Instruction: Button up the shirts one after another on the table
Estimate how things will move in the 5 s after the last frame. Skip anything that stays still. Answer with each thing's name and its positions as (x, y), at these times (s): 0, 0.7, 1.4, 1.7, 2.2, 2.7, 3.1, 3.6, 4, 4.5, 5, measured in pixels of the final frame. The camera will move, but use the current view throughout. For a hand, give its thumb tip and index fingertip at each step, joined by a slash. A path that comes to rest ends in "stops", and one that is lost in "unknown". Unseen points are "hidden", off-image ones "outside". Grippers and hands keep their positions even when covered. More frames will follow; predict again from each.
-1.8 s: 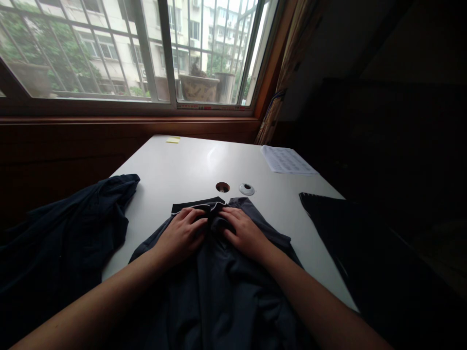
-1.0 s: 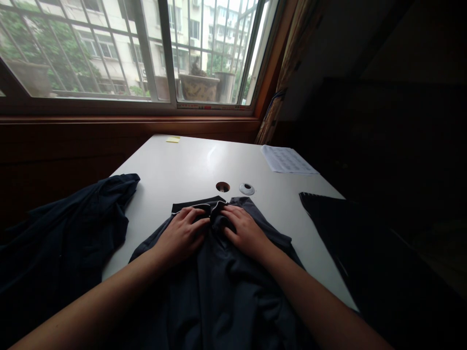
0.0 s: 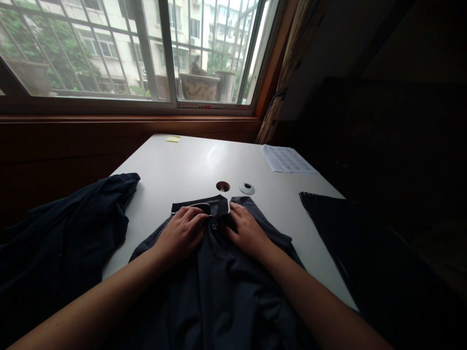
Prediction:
gray-blue polo shirt with white trim: (215, 277) (215, 277) (215, 279) (216, 282) (228, 288) (234, 305) (236, 345) (91, 256) (73, 251) (65, 249) (60, 232)
left hand: (204, 228)/(211, 218) (203, 230)/(214, 219) (211, 244)/(229, 236) (212, 245)/(224, 235) (215, 243)/(221, 226) (208, 229)/(212, 226) (195, 194)/(202, 183) (139, 242)/(146, 209) unknown
right hand: (223, 226)/(222, 208) (226, 224)/(219, 218) (230, 216)/(222, 209) (237, 217)/(233, 206) (292, 199)/(284, 196) (268, 238)/(261, 226) (236, 226)/(229, 221) (222, 241)/(194, 176) (233, 228)/(222, 220) (224, 245)/(214, 240) (247, 224)/(239, 219)

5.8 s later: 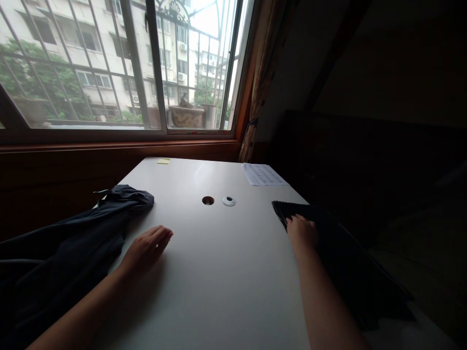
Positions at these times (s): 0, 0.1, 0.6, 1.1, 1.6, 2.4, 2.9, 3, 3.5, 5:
black polo shirt: (330, 260) (329, 260) (297, 244) (228, 240) (213, 232) (208, 238) (207, 240) (206, 238) (200, 238) (198, 247)
left hand: (170, 236)/(171, 240) (171, 238)/(172, 241) (178, 242)/(183, 238) (182, 262)/(195, 249) (158, 241)/(176, 233) (180, 253)/(192, 249) (165, 235)/(170, 233) (159, 230)/(163, 227) (191, 266)/(196, 233) unknown
right hand: (289, 220)/(290, 220) (290, 218)/(291, 219) (249, 220)/(247, 219) (200, 270)/(188, 257) (230, 252)/(218, 239) (245, 223)/(244, 215) (247, 216)/(247, 221) (249, 212)/(247, 216) (215, 244)/(209, 244) (272, 222)/(267, 218)

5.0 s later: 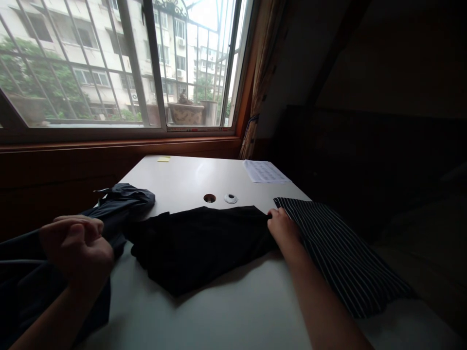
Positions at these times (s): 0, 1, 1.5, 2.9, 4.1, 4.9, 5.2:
black polo shirt: (201, 245) (217, 274) (207, 279) (208, 267) (211, 270) (210, 278) (211, 276)
right hand: (275, 219)/(270, 216) (249, 219)/(244, 219) (227, 231)/(222, 226) (249, 206)/(245, 202) (283, 208)/(279, 202) (211, 237)/(204, 222) (215, 237)/(210, 229)

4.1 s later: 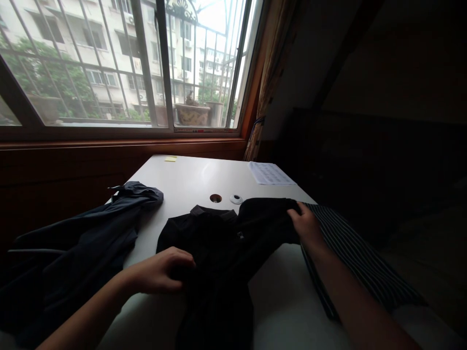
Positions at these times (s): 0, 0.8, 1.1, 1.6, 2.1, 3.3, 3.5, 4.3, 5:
left hand: (184, 290)/(190, 282) (196, 265)/(200, 270) (196, 251)/(203, 251) (221, 239)/(217, 240) (219, 234)/(211, 240) (218, 239)/(214, 240) (217, 239)/(213, 239) (216, 239)/(209, 242) (216, 239)/(208, 243)
right hand: (289, 210)/(286, 204) (218, 236)/(212, 221) (223, 235)/(218, 228) (230, 229)/(226, 224) (226, 233)/(225, 229) (219, 241)/(222, 237) (219, 242)/(222, 237) (220, 240)/(222, 239) (221, 244)/(222, 241)

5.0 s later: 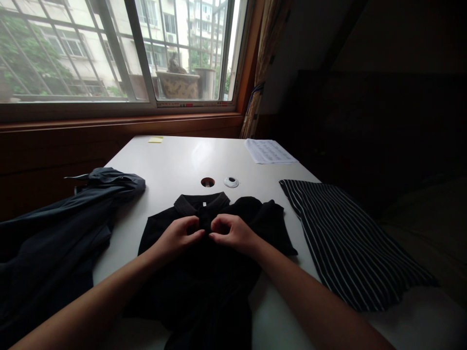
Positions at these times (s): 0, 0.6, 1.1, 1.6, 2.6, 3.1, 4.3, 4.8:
left hand: (205, 231)/(196, 236) (207, 233)/(195, 237) (202, 229)/(203, 227) (206, 234)/(210, 226) (192, 220)/(192, 199) (193, 221)/(197, 204) (214, 247)/(213, 246) (213, 246)/(209, 248)
right hand: (210, 236)/(213, 233) (211, 234)/(215, 232) (212, 229)/(214, 228) (212, 228)/(211, 219) (232, 210)/(236, 198) (232, 210)/(236, 198) (220, 216)/(225, 200) (220, 217)/(220, 207)

